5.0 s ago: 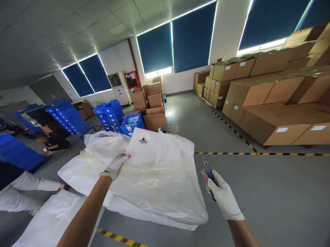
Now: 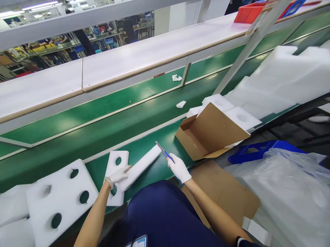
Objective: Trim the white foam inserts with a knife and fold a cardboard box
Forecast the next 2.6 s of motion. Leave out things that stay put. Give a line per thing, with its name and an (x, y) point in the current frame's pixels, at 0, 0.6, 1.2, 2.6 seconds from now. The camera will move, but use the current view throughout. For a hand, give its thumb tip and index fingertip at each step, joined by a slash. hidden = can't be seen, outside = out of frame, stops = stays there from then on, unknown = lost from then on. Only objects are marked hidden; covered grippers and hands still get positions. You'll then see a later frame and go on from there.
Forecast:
blue utility knife: (166, 154) (159, 155) (156, 153) (161, 162)
left hand: (129, 171)/(131, 161) (150, 160)/(147, 152) (150, 160)/(147, 153) (130, 186)/(124, 178)
right hand: (168, 157)/(167, 159) (162, 159)/(159, 153) (162, 159)/(157, 152) (168, 169)/(161, 160)

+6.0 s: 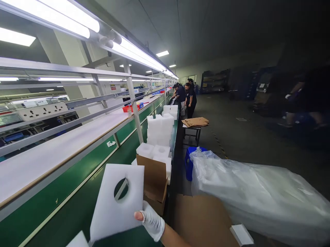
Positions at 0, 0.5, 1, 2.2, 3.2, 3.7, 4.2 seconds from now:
blue utility knife: (123, 188) (173, 132) (174, 143) (129, 194) outside outside outside
two-hole white foam insert: (119, 199) (159, 139) (160, 152) hidden hidden hidden hidden
right hand: (135, 217)/(124, 201) (169, 140)/(170, 137) (170, 147)/(171, 146) (132, 201)/(131, 199) outside outside outside

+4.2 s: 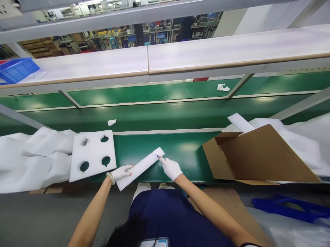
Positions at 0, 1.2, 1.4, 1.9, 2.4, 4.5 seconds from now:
blue utility knife: (160, 158) (159, 162) (158, 160) (165, 165) (157, 170) (186, 152)
two-hole white foam insert: (140, 168) (140, 167) (140, 166) (140, 165) (143, 162) (147, 139)
left hand: (133, 173)/(134, 166) (152, 160)/(148, 158) (151, 160)/(148, 158) (150, 158)/(146, 152) (132, 181)/(127, 177) (133, 157)/(133, 153)
right hand: (164, 163)/(159, 155) (165, 169)/(159, 160) (165, 169)/(159, 159) (172, 172)/(166, 163) (165, 178)/(158, 168) (188, 160)/(184, 150)

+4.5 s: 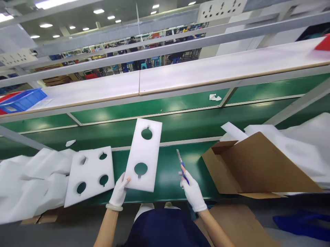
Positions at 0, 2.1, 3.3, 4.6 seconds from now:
blue utility knife: (183, 167) hidden hidden (134, 170)
four-hole white foam insert: (91, 174) (107, 165) (124, 186) (118, 190)
C-shaped white foam scrap: hidden (86, 157) (84, 163) (85, 164)
left hand: (129, 174)/(130, 170) (110, 180)/(106, 174) (94, 167)/(91, 160) (130, 173)/(127, 167)

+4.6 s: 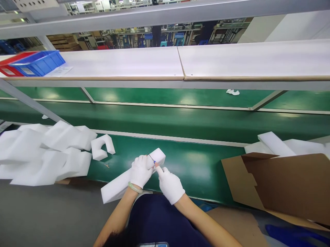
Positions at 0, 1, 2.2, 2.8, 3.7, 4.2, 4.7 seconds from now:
blue utility knife: (155, 163) (159, 171) (142, 167) (139, 165) (147, 166) (175, 167) (176, 151)
four-hole white foam insert: (133, 176) (131, 176) (152, 152) (151, 150) (148, 154) (151, 158) (155, 164)
left hand: (150, 165)/(147, 158) (150, 164)/(148, 160) (133, 169)/(129, 161) (133, 168)/(131, 164) (126, 158)/(122, 152) unknown
right hand: (162, 173)/(155, 162) (169, 183)/(159, 169) (150, 180)/(142, 167) (146, 176)/(141, 166) (159, 177)/(150, 165) (180, 174)/(177, 167) (177, 159)/(173, 154)

